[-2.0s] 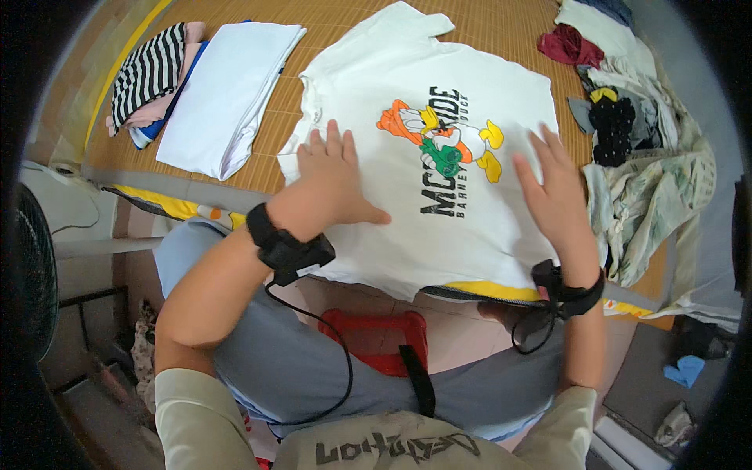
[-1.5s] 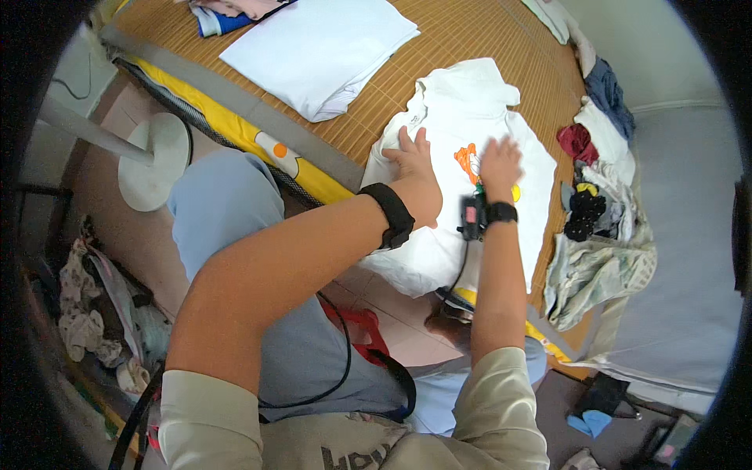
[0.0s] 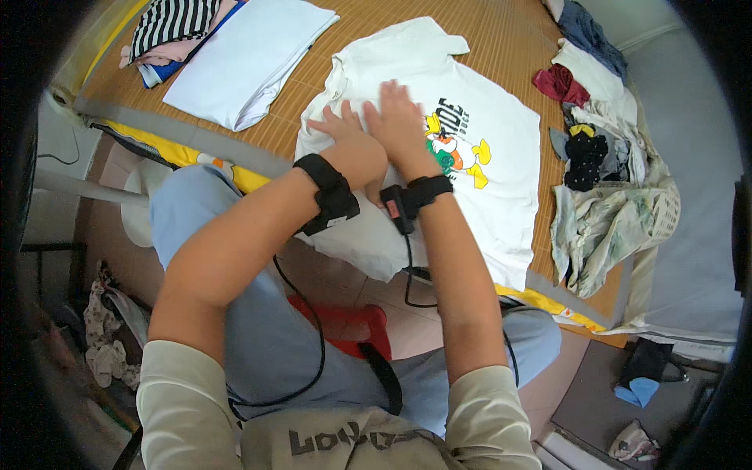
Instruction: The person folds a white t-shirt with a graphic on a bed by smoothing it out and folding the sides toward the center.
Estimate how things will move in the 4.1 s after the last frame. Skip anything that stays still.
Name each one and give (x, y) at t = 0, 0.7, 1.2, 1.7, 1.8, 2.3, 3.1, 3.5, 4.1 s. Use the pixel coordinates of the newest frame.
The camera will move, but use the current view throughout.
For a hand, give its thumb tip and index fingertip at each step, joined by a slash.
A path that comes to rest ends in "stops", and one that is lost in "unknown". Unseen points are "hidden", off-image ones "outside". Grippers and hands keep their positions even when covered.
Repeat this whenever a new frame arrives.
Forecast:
left hand: (369, 207)/(355, 122) (379, 203)/(361, 131) (377, 206)/(353, 140) (381, 204)/(348, 131) (379, 204)/(347, 130) (376, 208)/(356, 119) unknown
right hand: (374, 107)/(398, 83) (399, 120)/(424, 104) (478, 168)/(496, 153) (501, 210)/(521, 197) (500, 207)/(519, 197) (445, 113)/(465, 101) (423, 101)/(448, 92) (515, 159)/(532, 153) (456, 120)/(473, 97)

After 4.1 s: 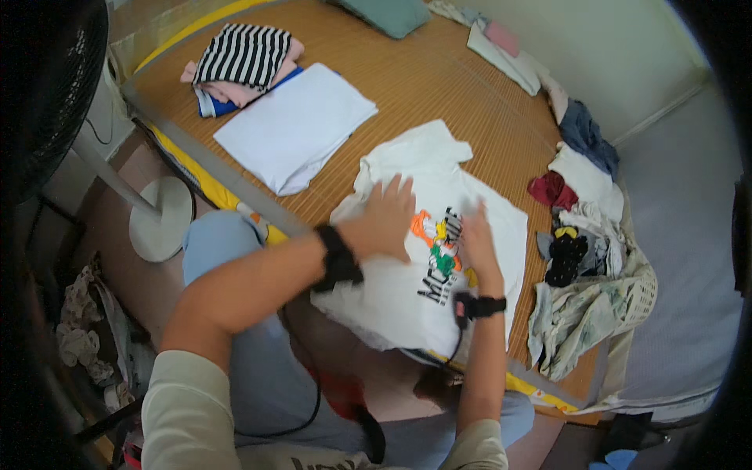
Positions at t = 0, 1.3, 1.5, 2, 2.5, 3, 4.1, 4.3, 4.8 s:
white t-shirt with cartoon duck graphic: (431, 249) (443, 258) (434, 251) (437, 260) (435, 258) (430, 249) (437, 259) (448, 262) (451, 262)
left hand: (392, 266)/(393, 196) (395, 253)/(396, 183) (389, 253)/(389, 180) (391, 261)/(391, 187) (392, 260)/(390, 185) (386, 261)/(384, 187) (391, 260)/(394, 188) (408, 262)/(408, 191) (407, 259)/(406, 188)
right hand: (460, 221)/(478, 201) (513, 261)/(524, 249) (460, 211)/(471, 193) (506, 230)/(516, 224) (448, 208)/(458, 188) (411, 217)/(416, 188) (488, 220)/(504, 209) (498, 222)/(508, 209) (479, 237)/(494, 226)

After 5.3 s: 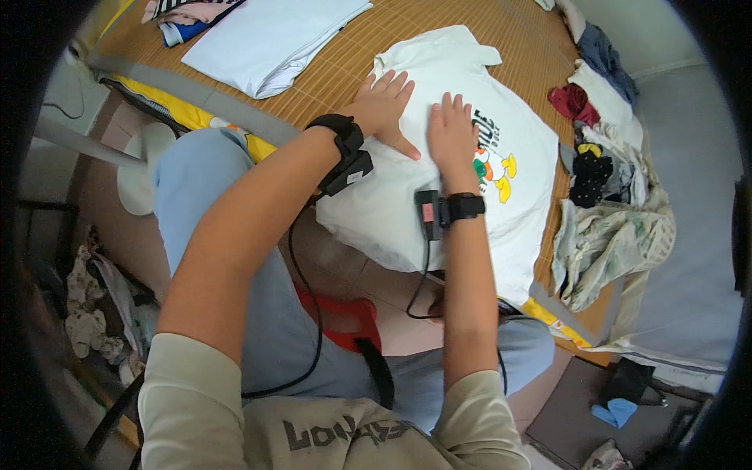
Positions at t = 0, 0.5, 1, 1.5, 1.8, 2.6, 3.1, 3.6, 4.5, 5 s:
white t-shirt with cartoon duck graphic: (458, 164) (455, 164) (469, 169) (456, 161) (456, 160) (460, 160) (451, 153) (453, 153) (448, 155) (445, 152)
left hand: (414, 162)/(410, 84) (406, 158)/(406, 82) (419, 152)/(417, 80) (389, 173)/(405, 131) (381, 164)/(398, 121) (378, 169)/(383, 114) (370, 180)/(365, 117) (361, 186)/(363, 112) (346, 185)/(358, 117) (348, 187)/(357, 125)
right hand: (442, 111)/(457, 97) (493, 131)/(507, 115) (545, 203)/(556, 192) (505, 232)/(530, 218) (522, 240)/(547, 223) (505, 186)/(524, 165) (479, 184)/(498, 166) (432, 166)/(452, 140) (492, 181)/(510, 162) (473, 182)/(492, 158)

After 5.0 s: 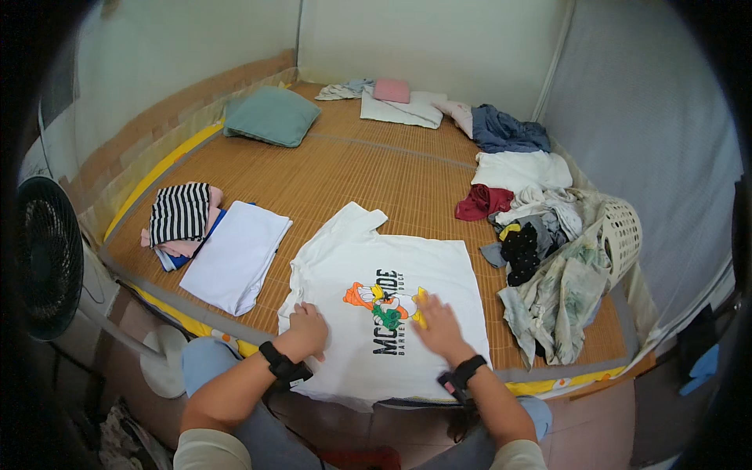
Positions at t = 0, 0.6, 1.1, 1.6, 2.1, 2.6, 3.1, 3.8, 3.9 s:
left hand: (321, 361)/(314, 315) (319, 362)/(312, 315) (316, 361)/(308, 315) (317, 360)/(309, 316) (320, 362)/(313, 322) (321, 356)/(315, 322) (326, 349)/(320, 321) (432, 408)/(456, 399) (436, 407)/(459, 398)
right hand: (416, 322)/(423, 296) (404, 329)/(407, 304) (377, 346)/(373, 317) (383, 350)/(386, 318) (383, 351)/(382, 322) (382, 354)/(382, 327) (413, 315)/(420, 292) (418, 313)/(431, 293) (422, 311)/(436, 291)

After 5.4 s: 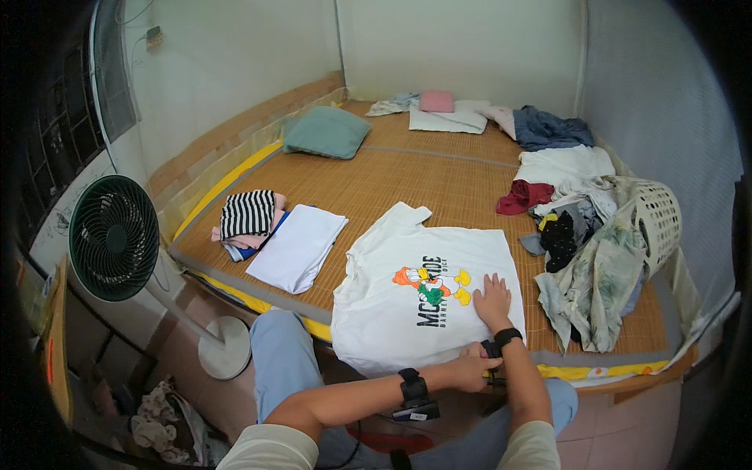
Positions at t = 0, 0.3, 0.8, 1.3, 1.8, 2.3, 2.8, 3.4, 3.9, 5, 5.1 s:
white t-shirt with cartoon duck graphic: (425, 293) (427, 292) (431, 295) (428, 291) (428, 295) (426, 292) (431, 295) (434, 294) stops
left hand: (481, 383)/(497, 363) (441, 350)/(450, 323) (389, 337)/(364, 289) (394, 325)/(371, 276) (393, 333)/(384, 290) unknown
right hand: (476, 292)/(487, 276) (476, 292)/(488, 276) (453, 310)/(464, 287) (424, 315)/(434, 288) (457, 305)/(465, 281) (437, 317)/(443, 289) (481, 298)/(492, 276) (467, 307)/(485, 286) (495, 293)/(508, 275) (455, 308)/(460, 285) (472, 302)/(480, 280)

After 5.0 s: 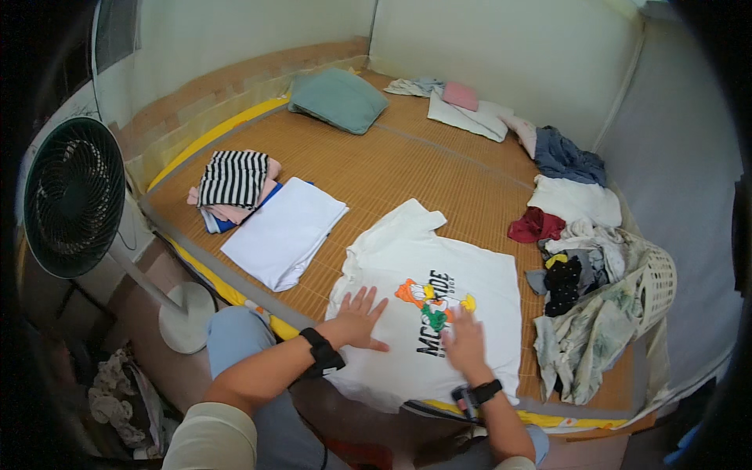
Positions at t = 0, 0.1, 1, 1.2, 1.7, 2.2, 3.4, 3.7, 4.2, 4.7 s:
right hand: (448, 331)/(458, 308) (466, 327)/(479, 307) (462, 326)/(476, 302) (438, 336)/(448, 312) (432, 337)/(444, 309) (463, 325)/(475, 303) (447, 337)/(461, 314) (482, 323)/(498, 306) (432, 339)/(441, 312) (433, 331)/(443, 307)

